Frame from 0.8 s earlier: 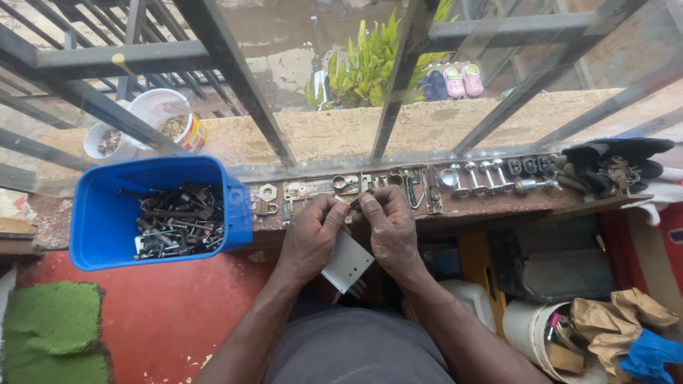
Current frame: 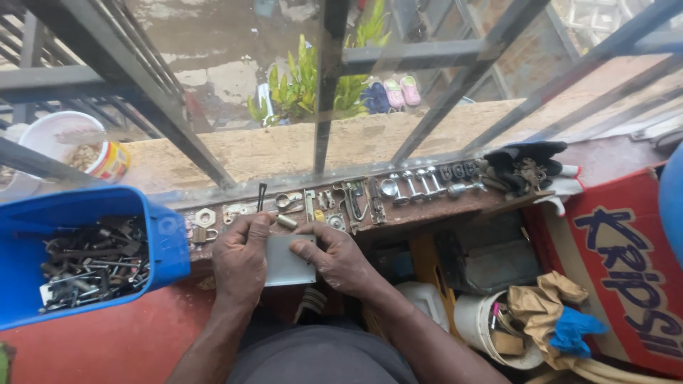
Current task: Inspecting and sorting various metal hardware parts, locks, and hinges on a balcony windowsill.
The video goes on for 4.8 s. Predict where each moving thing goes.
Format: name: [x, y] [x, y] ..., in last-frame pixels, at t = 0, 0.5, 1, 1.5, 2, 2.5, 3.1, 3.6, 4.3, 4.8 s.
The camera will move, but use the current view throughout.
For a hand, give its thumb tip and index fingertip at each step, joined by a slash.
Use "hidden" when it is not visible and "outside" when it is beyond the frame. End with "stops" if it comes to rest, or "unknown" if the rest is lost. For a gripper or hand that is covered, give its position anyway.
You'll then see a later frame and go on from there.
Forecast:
blue plastic tub of bolts: [77, 254] [77, 254] [68, 255] [45, 256] outside outside stops
grey metal plate with holes: [289, 259] [269, 272] [251, 268] [223, 287] [100, 320] [159, 267] [155, 259] [129, 249] [137, 244] [139, 268]
thin black metal pin: [261, 198] [227, 226] hidden hidden hidden [113, 238] [127, 249] hidden hidden [225, 267]
left hand: [263, 218]/[275, 216] [228, 245]/[237, 233] [158, 283]/[130, 266] [130, 297]/[133, 293] [30, 326]/[23, 314] [143, 325]/[153, 299] [151, 292]/[164, 265] [150, 278]/[160, 265] [140, 287]/[146, 276] [130, 325]/[138, 306]
right hand: [295, 243]/[294, 240] [296, 237]/[291, 232] [229, 229]/[228, 242] [227, 251]/[210, 240] [103, 268]/[108, 247] [182, 239]/[195, 231] [158, 233]/[167, 217] [143, 240]/[136, 226] [171, 271]/[166, 251] [187, 290]/[194, 294]

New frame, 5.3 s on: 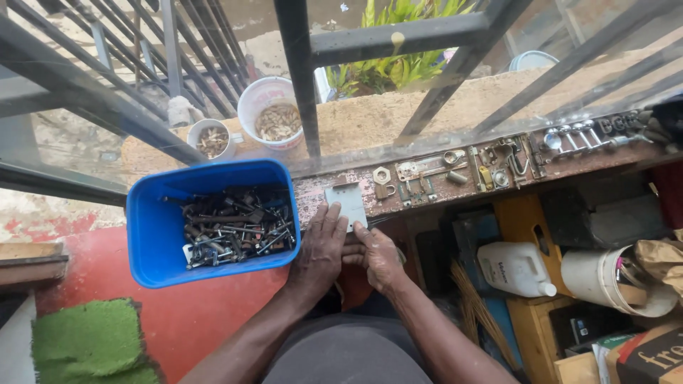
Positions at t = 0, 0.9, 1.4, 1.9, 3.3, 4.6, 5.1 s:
grey metal plate with holes: [346, 207] [337, 216] [336, 216] [332, 205] [338, 201] stops
thin black metal pin: [379, 207] [355, 179] [354, 173] hidden hidden [540, 147] hidden
left hand: [338, 241]/[341, 217] [340, 241]/[345, 214] [347, 231]/[349, 206] [350, 224]/[349, 198] [357, 228]/[367, 206] [462, 160]/[458, 161] [354, 198]/[351, 191]
right hand: [358, 226]/[350, 230] [356, 209]/[361, 205] [351, 178]/[354, 168] [355, 191]/[353, 186] [383, 210]/[380, 202] [538, 161]/[527, 161] [459, 170]/[456, 163]

